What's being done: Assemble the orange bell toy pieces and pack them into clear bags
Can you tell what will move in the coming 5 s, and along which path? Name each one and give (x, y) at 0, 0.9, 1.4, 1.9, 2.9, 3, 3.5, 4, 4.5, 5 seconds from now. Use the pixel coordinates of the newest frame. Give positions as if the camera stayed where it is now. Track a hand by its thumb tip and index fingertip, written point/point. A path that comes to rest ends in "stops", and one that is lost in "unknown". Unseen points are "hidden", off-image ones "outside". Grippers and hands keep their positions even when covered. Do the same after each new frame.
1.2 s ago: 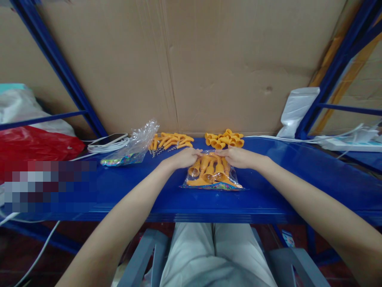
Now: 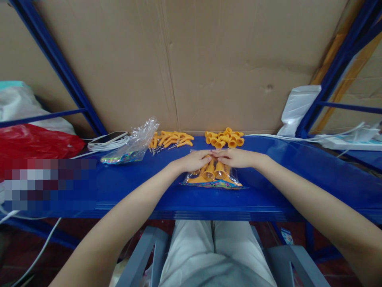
clear bag of orange toys: (212, 171) (212, 171) (212, 169) (210, 169) (213, 167) (214, 168) (215, 171) (216, 167) (216, 164) (215, 164)
left hand: (211, 157)/(217, 153) (211, 157)/(210, 156) (210, 156)/(201, 155) (195, 146)/(192, 145) (195, 150)/(203, 145) (207, 153)/(213, 150) (212, 154)/(212, 158) (208, 150)/(203, 158) (203, 147)/(197, 151) (203, 147)/(197, 150)

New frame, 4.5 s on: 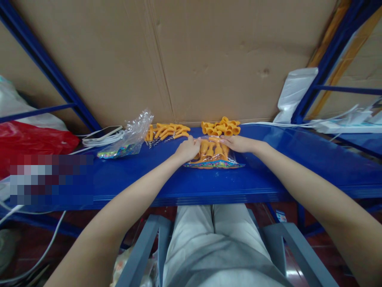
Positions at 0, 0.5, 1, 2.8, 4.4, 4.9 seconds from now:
clear bag of orange toys: (213, 154) (211, 153) (209, 152) (298, 136) hidden hidden
left hand: (199, 137)/(194, 142) (199, 138)/(193, 141) (195, 136)/(194, 144) (209, 150)/(207, 155) (209, 151)/(207, 156) (204, 150)/(206, 154)
right hand: (220, 140)/(216, 140) (220, 141)/(214, 139) (223, 133)/(221, 136) (296, 119)/(299, 117) unknown

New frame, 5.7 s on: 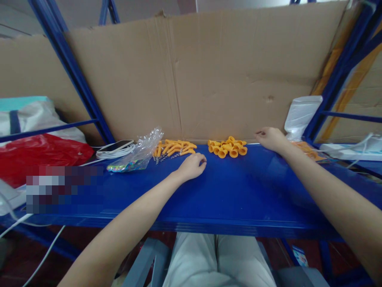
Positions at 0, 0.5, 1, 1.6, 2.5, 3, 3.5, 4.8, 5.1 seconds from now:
orange T-handle with metal spiral: (188, 151) (188, 151) (188, 151) (197, 151) (206, 154) (207, 158) (207, 156) (203, 151) (204, 152)
left hand: (204, 163)/(206, 163) (191, 161)/(187, 151) (188, 157)/(187, 157) (197, 152)/(196, 150) (208, 156)/(203, 153) (209, 153)/(202, 156) (205, 149)/(202, 156) (201, 150)/(201, 149) (204, 153)/(202, 150)
right hand: (256, 136)/(254, 136) (247, 150)/(243, 147) (243, 155)/(239, 152) (242, 156)/(238, 152) (241, 159)/(236, 156) (240, 160)/(235, 157) (233, 153)/(230, 150) (238, 159)/(236, 154) (238, 157)/(234, 151)

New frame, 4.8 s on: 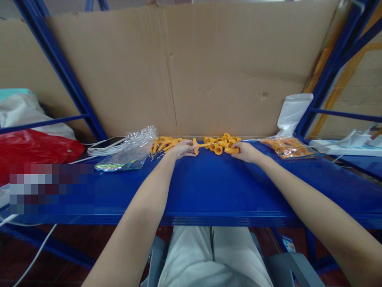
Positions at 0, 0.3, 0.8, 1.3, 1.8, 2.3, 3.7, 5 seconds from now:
orange T-handle with metal spiral: (198, 147) (199, 148) (199, 148) (200, 148) (204, 150) (205, 149) (206, 144) (206, 141)
orange bell piece: (232, 151) (231, 149) (230, 149) (228, 149) (225, 150) (225, 150) (222, 147) (224, 145)
left hand: (197, 146)/(196, 145) (199, 149)/(198, 147) (200, 149)/(198, 147) (201, 150)/(200, 147) (205, 151)/(203, 149) (207, 154)/(205, 151) (212, 148)/(209, 145) (218, 144)/(212, 142)
right hand: (233, 155)/(230, 151) (232, 153)/(229, 147) (230, 152)/(227, 147) (228, 152)/(224, 148) (225, 153)/(220, 148) (225, 152)/(219, 148) (222, 148)/(225, 145) (228, 137)/(228, 151)

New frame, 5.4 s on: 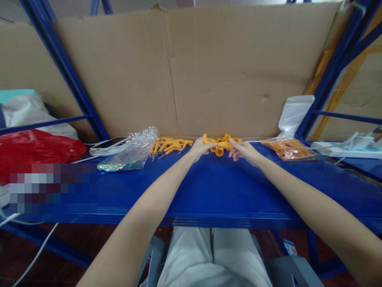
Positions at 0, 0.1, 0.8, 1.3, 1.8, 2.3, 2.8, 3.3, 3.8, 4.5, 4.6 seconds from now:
orange T-handle with metal spiral: (207, 142) (208, 142) (207, 142) (205, 142) (204, 141) (205, 142) (203, 143) (196, 150) (198, 151) (203, 151) (203, 151)
orange bell piece: (225, 146) (227, 146) (225, 146) (223, 145) (221, 146) (222, 146) (219, 147) (207, 160) (205, 157) (202, 160) (202, 160)
left hand: (219, 144)/(214, 143) (220, 145)/(215, 144) (219, 145)/(214, 143) (214, 143)/(207, 143) (211, 142)/(206, 142) (211, 143)/(207, 142) (207, 144)/(204, 142) (202, 141)/(197, 148) (200, 150)/(198, 146) (202, 152)/(204, 152) (202, 152)/(205, 152)
right hand: (228, 139)/(229, 150) (231, 136)/(230, 152) (229, 138)/(228, 152) (231, 143)/(230, 147) (227, 148)/(225, 143) (226, 150)/(225, 146) (232, 144)/(229, 146) (233, 150)/(230, 150) (232, 151)/(227, 152) stops

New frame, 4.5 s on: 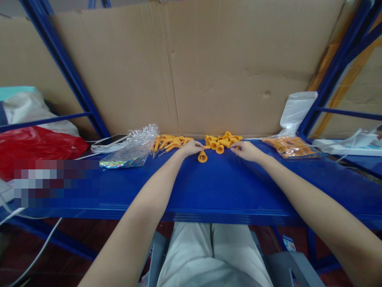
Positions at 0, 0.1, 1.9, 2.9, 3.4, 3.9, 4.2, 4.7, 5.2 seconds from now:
orange T-handle with metal spiral: hidden hidden (170, 140) (178, 135) (177, 125) (196, 130) (196, 134) (196, 138) (196, 138)
left hand: (202, 150)/(205, 150) (202, 149)/(205, 150) (179, 147)/(174, 141) (186, 135)/(182, 135) (179, 123)/(178, 126) (198, 132)/(194, 131) (197, 135)/(192, 132) (201, 140)/(199, 136) (204, 142)/(199, 138)

